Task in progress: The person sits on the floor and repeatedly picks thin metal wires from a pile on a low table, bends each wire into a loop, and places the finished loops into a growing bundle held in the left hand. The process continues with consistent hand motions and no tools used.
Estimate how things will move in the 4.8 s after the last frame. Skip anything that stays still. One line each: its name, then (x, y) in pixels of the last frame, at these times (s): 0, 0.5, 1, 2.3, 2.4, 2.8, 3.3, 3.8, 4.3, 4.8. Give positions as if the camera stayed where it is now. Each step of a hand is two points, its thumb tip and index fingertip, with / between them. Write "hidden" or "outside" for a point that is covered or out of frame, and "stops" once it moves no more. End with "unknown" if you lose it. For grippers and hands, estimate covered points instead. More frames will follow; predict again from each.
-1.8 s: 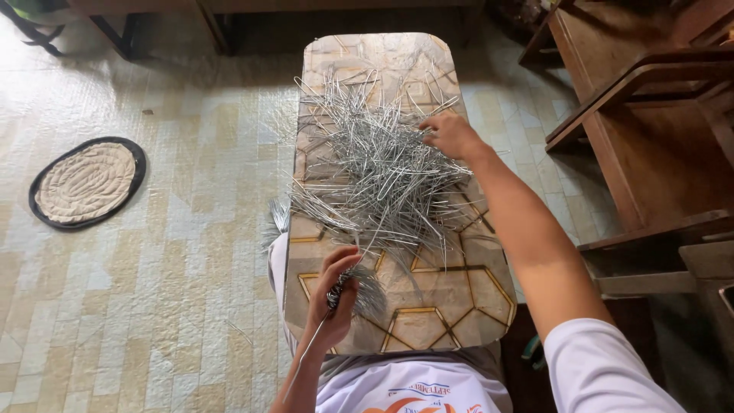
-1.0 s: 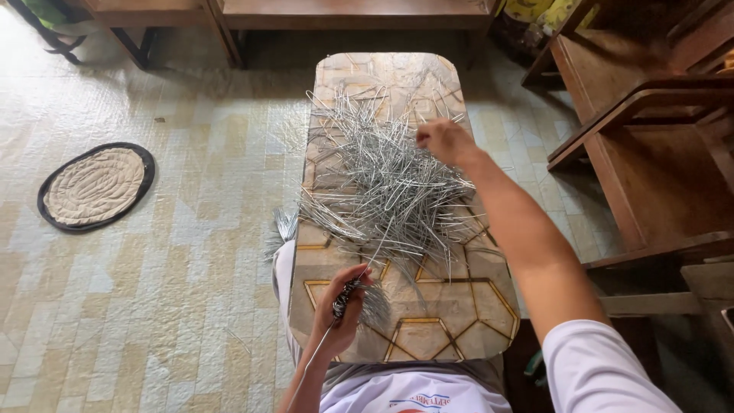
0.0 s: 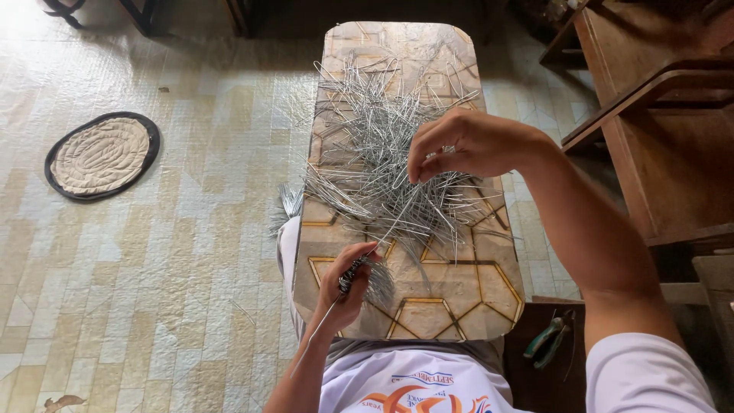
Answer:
bundle of wire loops threaded on a long wire: (358, 273) (356, 274) (354, 272) (356, 272) (357, 274) (370, 278) (367, 285) (365, 282) stops
small bunch of bent wires: hidden hidden hidden hidden hidden hidden hidden (445, 110) (441, 87) (460, 38)
left hand: (366, 272)/(377, 247) (364, 273)/(375, 246) (362, 274)/(372, 247) (364, 272)/(375, 248) (365, 273)/(375, 249) (387, 282)/(369, 231) (387, 283)/(388, 266) (374, 283)/(385, 266) stops
right hand: (416, 180)/(419, 188) (421, 173)/(403, 162) (418, 283)/(426, 262) (412, 235)/(400, 212) (407, 255)/(396, 222) (392, 251)/(382, 228) (465, 137)/(465, 129) (431, 118)/(432, 115) (427, 102)/(428, 101) (461, 33)/(460, 39)

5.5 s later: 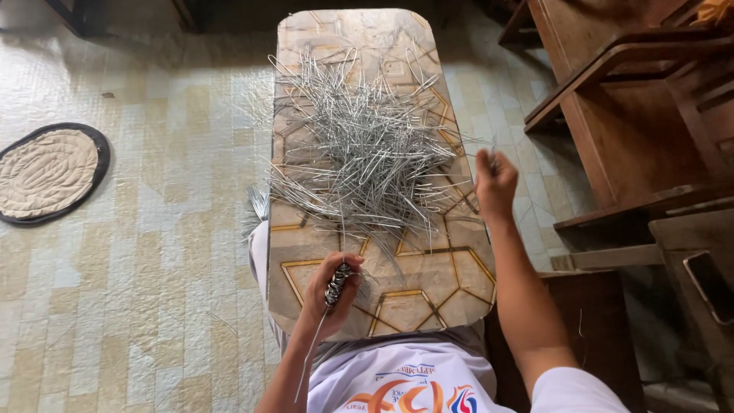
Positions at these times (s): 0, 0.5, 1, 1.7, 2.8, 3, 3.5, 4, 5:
small bunch of bent wires: (492, 162) hidden hidden (502, 212) (384, 201) (384, 202) (397, 252) (530, 210) (445, 220)
left hand: (351, 279)/(358, 264) (352, 275)/(360, 261) (353, 276)/(362, 261) (350, 279)/(359, 263) (356, 279)/(360, 263) (355, 280)/(360, 266) (354, 278)/(358, 264) (346, 270)/(339, 238) (347, 274)/(351, 262)

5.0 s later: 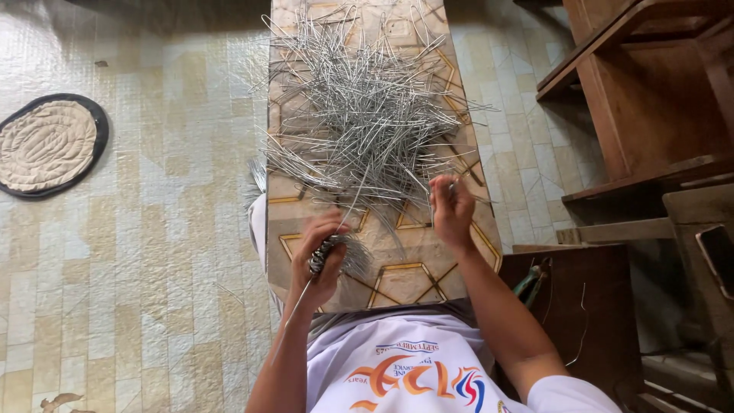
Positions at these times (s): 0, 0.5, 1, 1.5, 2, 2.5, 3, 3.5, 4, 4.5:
small bunch of bent wires: (447, 190) (434, 163) (401, 171) (396, 180) (377, 217) (373, 234) (364, 232) (366, 237) (469, 208) (491, 184)
left hand: (343, 246)/(347, 233) (346, 254)/(352, 238) (346, 251)/(351, 238) (345, 250)/(351, 239) (340, 245)/(340, 211) (345, 250)/(348, 210) (347, 258)/(342, 207) (339, 259)/(329, 209) (356, 271)/(357, 222) (354, 265)/(352, 220)
right hand: (442, 179)/(432, 184) (423, 163)/(412, 167) (379, 180)/(378, 172) (380, 186)/(378, 177) (374, 213)/(366, 206) (380, 234)/(370, 227) (364, 225)/(354, 219) (366, 235)/(355, 222) (465, 192)/(448, 188) (478, 190)/(467, 188)

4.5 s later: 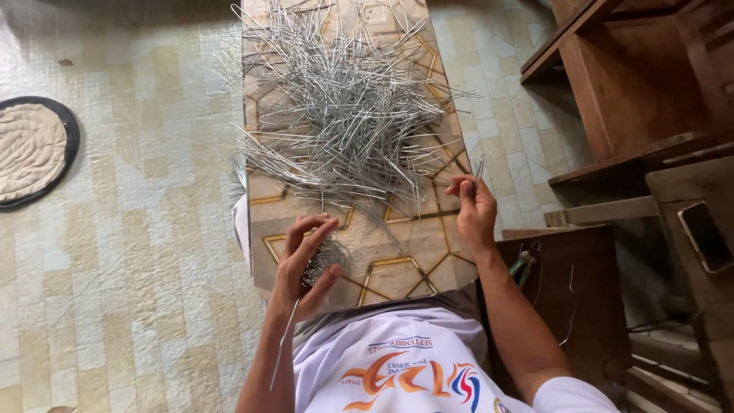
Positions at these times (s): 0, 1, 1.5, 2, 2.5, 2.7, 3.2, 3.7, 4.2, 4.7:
bundle of wire loops threaded on a long wire: (322, 263) (318, 268) (302, 261) (295, 267) (218, 281) (244, 265) (296, 242) (321, 236) (314, 240) (311, 251)
small bunch of bent wires: (477, 174) (403, 181) (378, 217) (373, 229) (412, 210) (422, 194) (423, 194) (324, 295) (326, 278) (333, 280)
left hand: (339, 267)/(335, 220) (339, 266)/(340, 229) (324, 262)/(293, 205) (309, 273)/(300, 215) (225, 309)/(187, 218) (281, 265)/(268, 207) (334, 254)/(312, 196) (349, 269)/(310, 186) (342, 285)/(304, 188) (344, 288)/(303, 186)
right hand: (465, 181)/(453, 179) (377, 181)/(392, 180) (363, 229)/(374, 221) (370, 239)/(380, 232) (398, 213)/(405, 212) (423, 196)/(422, 200) (427, 197)/(420, 198) (341, 273)/(305, 261) (348, 263)/(311, 255) (354, 255)/(319, 237)

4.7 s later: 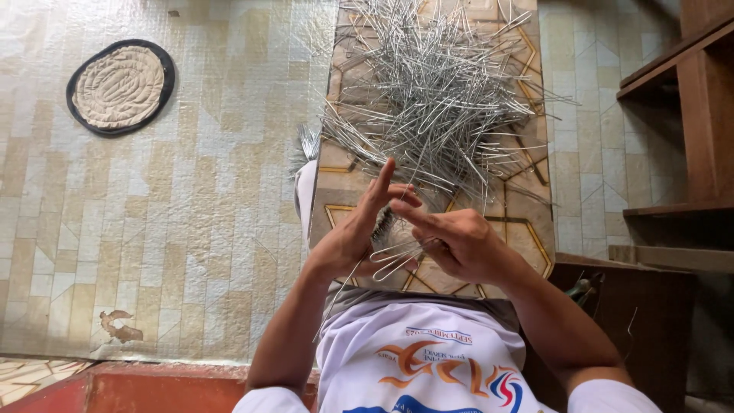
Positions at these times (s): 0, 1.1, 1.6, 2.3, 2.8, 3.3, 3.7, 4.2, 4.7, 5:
bundle of wire loops threaded on a long wire: (383, 224) (383, 225) (375, 225) (379, 228) (372, 222) (373, 224) (345, 232) (384, 242) (377, 226) (388, 229)
small bunch of bent wires: (397, 257) hidden (483, 178) (466, 182) (429, 209) (430, 214) (471, 207) (468, 176) (430, 212) (414, 218)
left hand: (407, 267)/(388, 159) (407, 266)/(393, 161) (404, 252)/(387, 162) (409, 254)/(410, 180) (398, 239)/(400, 177) (388, 244)/(396, 196) (337, 252)/(356, 193) (398, 262)/(412, 219) (392, 244)/(400, 197) (389, 225)/(400, 173)
right hand: (421, 237)/(392, 212) (416, 246)/(385, 226) (476, 188)/(459, 177) (458, 185)/(443, 170) (440, 220)/(425, 204) (440, 227)/(427, 210) (478, 217)/(463, 205) (474, 182)/(457, 167) (437, 220)/(425, 204) (422, 231)/(411, 225)

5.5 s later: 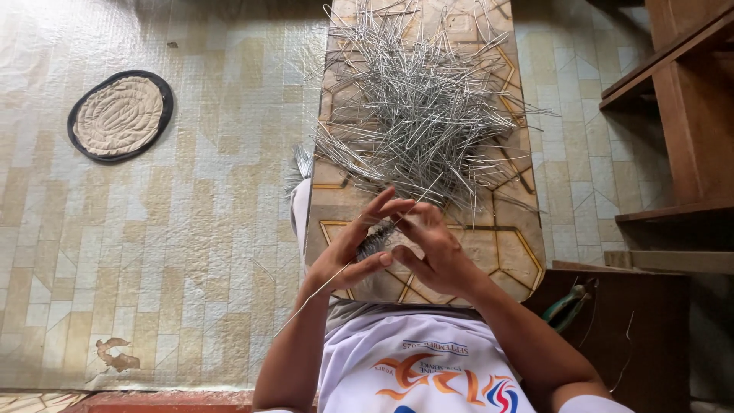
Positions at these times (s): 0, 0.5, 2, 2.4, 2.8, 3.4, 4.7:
bundle of wire loops threaded on a long wire: (377, 239) (378, 244) (415, 300) (403, 265) (350, 241) (352, 240) (354, 234)
handful of bent wires: (347, 155) (347, 155) (347, 155) (347, 155) (347, 155) (347, 155) (457, 182)
left hand: (392, 262)/(394, 191) (338, 250)/(388, 191) (432, 288)/(451, 274) (431, 236)/(439, 229) (331, 193)/(336, 190) stops
right hand: (395, 247)/(383, 214) (417, 232)/(399, 209) (460, 265)/(446, 267) (445, 199)/(430, 206) (481, 197)/(470, 197) (452, 198)/(448, 196) (466, 157)/(460, 158)

